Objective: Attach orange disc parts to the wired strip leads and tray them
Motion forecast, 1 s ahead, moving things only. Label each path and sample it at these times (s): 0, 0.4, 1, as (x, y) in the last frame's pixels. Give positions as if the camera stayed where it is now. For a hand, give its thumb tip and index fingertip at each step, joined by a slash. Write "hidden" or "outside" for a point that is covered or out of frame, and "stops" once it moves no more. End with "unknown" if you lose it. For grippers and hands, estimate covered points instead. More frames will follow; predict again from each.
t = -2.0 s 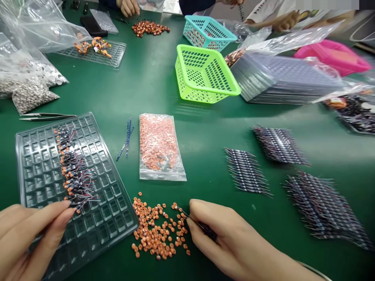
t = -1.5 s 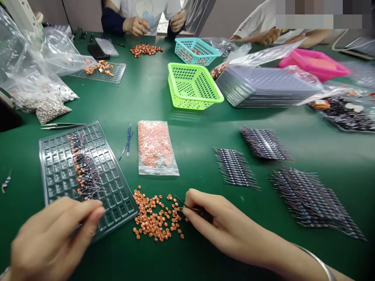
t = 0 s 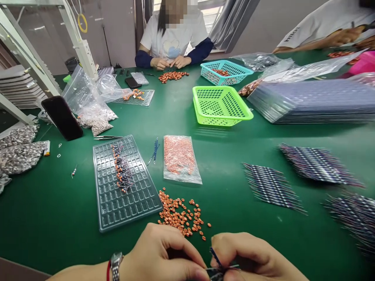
wired circuit strip with thin blue stick: (218, 272) (221, 264) (228, 218)
small wired piece with orange disc: hidden (182, 241) (126, 187)
left hand: (223, 280)/(210, 274) (172, 235)/(177, 240) (123, 188)/(122, 185)

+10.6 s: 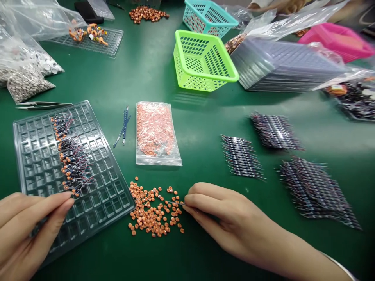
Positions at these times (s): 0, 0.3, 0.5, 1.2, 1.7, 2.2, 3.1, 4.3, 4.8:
wired circuit strip with thin blue stick: hidden (210, 234) (207, 261) (221, 266) (218, 227) (221, 219) (231, 213) (207, 208) (204, 206)
pile of loose orange discs: (154, 210) (154, 210) (154, 210) (154, 210) (154, 210) (154, 201) (146, 196) (149, 200) (149, 200)
right hand: (188, 202)/(189, 219) (193, 220)/(204, 233) (194, 256)/(194, 245) (212, 239)/(190, 226) (216, 208)/(197, 201) (209, 205)/(202, 209) (217, 202)/(218, 212) (187, 199)/(193, 215) (188, 198)/(189, 210)

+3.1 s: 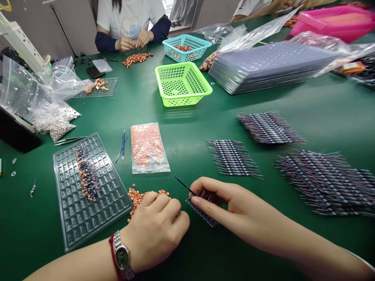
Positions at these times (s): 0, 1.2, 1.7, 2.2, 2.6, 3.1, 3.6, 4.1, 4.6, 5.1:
wired circuit strip with thin blue stick: (203, 206) (189, 205) (190, 205) (188, 197) (188, 196) (186, 192) (187, 192) (186, 198) (187, 196) (189, 193)
left hand: (179, 215)/(179, 215) (174, 255)/(172, 235) unknown
right hand: (190, 197)/(196, 207) (173, 199)/(181, 213) (177, 199)/(179, 209) (177, 190)/(178, 198) (175, 191)/(176, 200) (172, 187)/(174, 196) (174, 186)/(176, 195) (173, 193)/(176, 203) (175, 190)/(177, 200) (175, 187)/(178, 198)

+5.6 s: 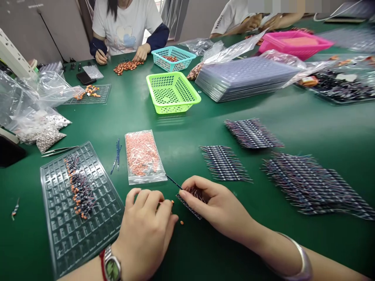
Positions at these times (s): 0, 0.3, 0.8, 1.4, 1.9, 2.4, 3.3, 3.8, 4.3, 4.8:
wired circuit strip with thin blue stick: (192, 201) (197, 199) (204, 200) (206, 201) stops
pile of loose orange discs: (135, 207) (128, 205) (141, 202) (156, 198) (156, 211) (158, 211) (156, 210) (127, 204) (157, 211) (163, 215)
left hand: (173, 212)/(171, 208) (171, 201)/(170, 206) (165, 201)/(164, 211) (162, 209)/(163, 214) (157, 196)/(159, 198) (160, 203)/(161, 206) (167, 211)/(169, 210) (174, 210)/(175, 212) (166, 210)/(167, 214) (170, 215)/(171, 218)
right hand: (180, 190)/(183, 198) (185, 190)/(189, 197) (191, 190)/(194, 197) stops

